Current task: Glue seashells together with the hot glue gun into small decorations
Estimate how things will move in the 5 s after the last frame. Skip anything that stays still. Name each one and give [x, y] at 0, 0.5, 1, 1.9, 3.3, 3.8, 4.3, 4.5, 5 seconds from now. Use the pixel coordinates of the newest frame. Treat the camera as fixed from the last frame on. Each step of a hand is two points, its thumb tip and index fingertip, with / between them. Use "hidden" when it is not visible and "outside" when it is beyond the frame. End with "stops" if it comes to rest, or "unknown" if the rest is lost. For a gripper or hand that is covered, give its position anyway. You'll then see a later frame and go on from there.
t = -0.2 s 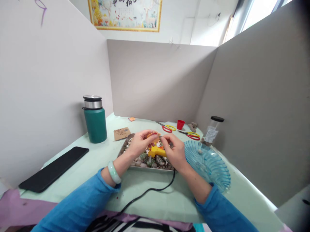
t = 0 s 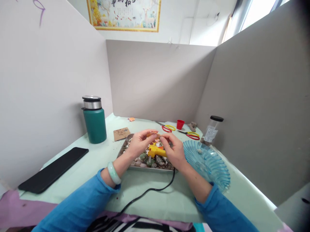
yellow hot glue gun: [156, 151] [156, 151] [156, 151] [156, 151] [154, 149] [176, 128] [165, 137] stops
orange seashell decoration: [155, 137] [155, 138] [155, 139] [156, 138] [143, 129] [143, 131] stops
left hand: [157, 136]/[158, 133] [154, 132]/[154, 132] [154, 134]/[153, 133] [158, 137]/[160, 135] [145, 125]/[146, 127] [147, 127]/[147, 132] [149, 129]/[147, 135] [148, 130]/[146, 136] [148, 130]/[145, 137]
right hand: [163, 139]/[160, 140] [164, 138]/[162, 141] [163, 138]/[162, 142] [165, 137]/[163, 141] [157, 151]/[158, 146] [171, 135]/[165, 132] [161, 144]/[157, 142] [161, 145]/[157, 144] [159, 145]/[158, 152]

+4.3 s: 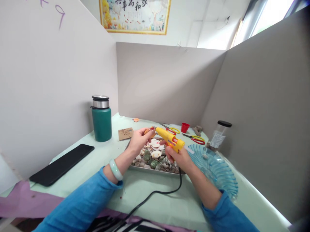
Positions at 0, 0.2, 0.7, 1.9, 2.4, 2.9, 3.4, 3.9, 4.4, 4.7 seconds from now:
right hand: [167, 146]/[162, 144] [167, 147]/[162, 146] [164, 147]/[163, 154] [163, 147]/[169, 157] stops

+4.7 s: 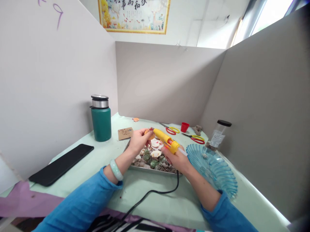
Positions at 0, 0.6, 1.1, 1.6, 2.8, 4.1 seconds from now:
yellow hot glue gun: [167, 140] [168, 138] [167, 139] [168, 139] [157, 151] [160, 153]
orange seashell decoration: [149, 133] [146, 130] [146, 130] [146, 130] [148, 131] [157, 139]
left hand: [153, 131]/[151, 137] [150, 128]/[149, 134] [150, 128]/[149, 135] [150, 128]/[150, 134] [151, 128]/[150, 134] [161, 138]/[159, 144]
right hand: [162, 148]/[168, 158] [164, 146]/[170, 158] [163, 146]/[169, 158] [163, 146]/[170, 158] [160, 151]/[164, 148] [166, 141]/[166, 147]

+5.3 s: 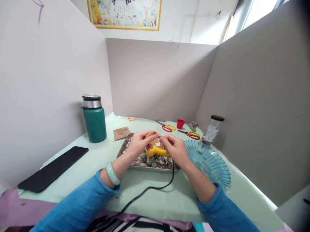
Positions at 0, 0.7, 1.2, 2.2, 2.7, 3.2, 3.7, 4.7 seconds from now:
orange seashell decoration: [153, 137] [153, 137] [152, 136] [159, 138] [159, 140] stops
left hand: [157, 136]/[155, 141] [157, 136]/[156, 142] [155, 135]/[154, 141] [156, 137]/[156, 133] [156, 138]/[156, 137] stops

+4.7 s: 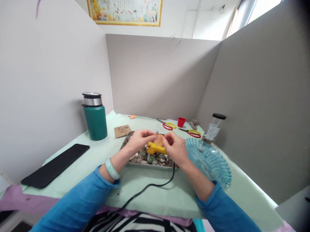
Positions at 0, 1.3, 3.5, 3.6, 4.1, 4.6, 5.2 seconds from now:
right hand: [164, 139]/[165, 142] [163, 138]/[159, 137] [203, 197]/[171, 200] [170, 147]/[158, 139] [165, 142]/[155, 130] [164, 143]/[155, 130] [163, 144]/[154, 132]

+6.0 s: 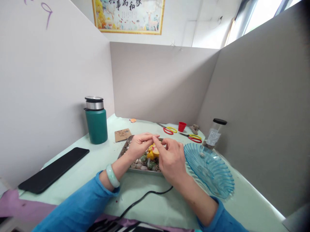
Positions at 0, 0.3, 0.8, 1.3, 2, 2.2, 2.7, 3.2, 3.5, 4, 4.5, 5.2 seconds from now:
left hand: [156, 139]/[160, 138] [156, 140]/[159, 139] [156, 140]/[160, 139] [156, 140]/[160, 138] [158, 141]/[161, 138] [157, 142]/[160, 140] [155, 140]/[159, 140] [155, 140]/[161, 139] [156, 142]/[162, 140] [157, 144]/[163, 143] [157, 146]/[164, 143] [158, 146]/[162, 147]
right hand: [163, 149]/[154, 137] [165, 148]/[158, 135] [164, 148]/[155, 137] [165, 149]/[156, 137] [168, 146]/[163, 133] [167, 148]/[161, 136] [167, 148]/[161, 136] [164, 150]/[156, 138] [165, 145]/[163, 136] [165, 142]/[160, 141] [167, 141]/[162, 143] [164, 143]/[160, 146]

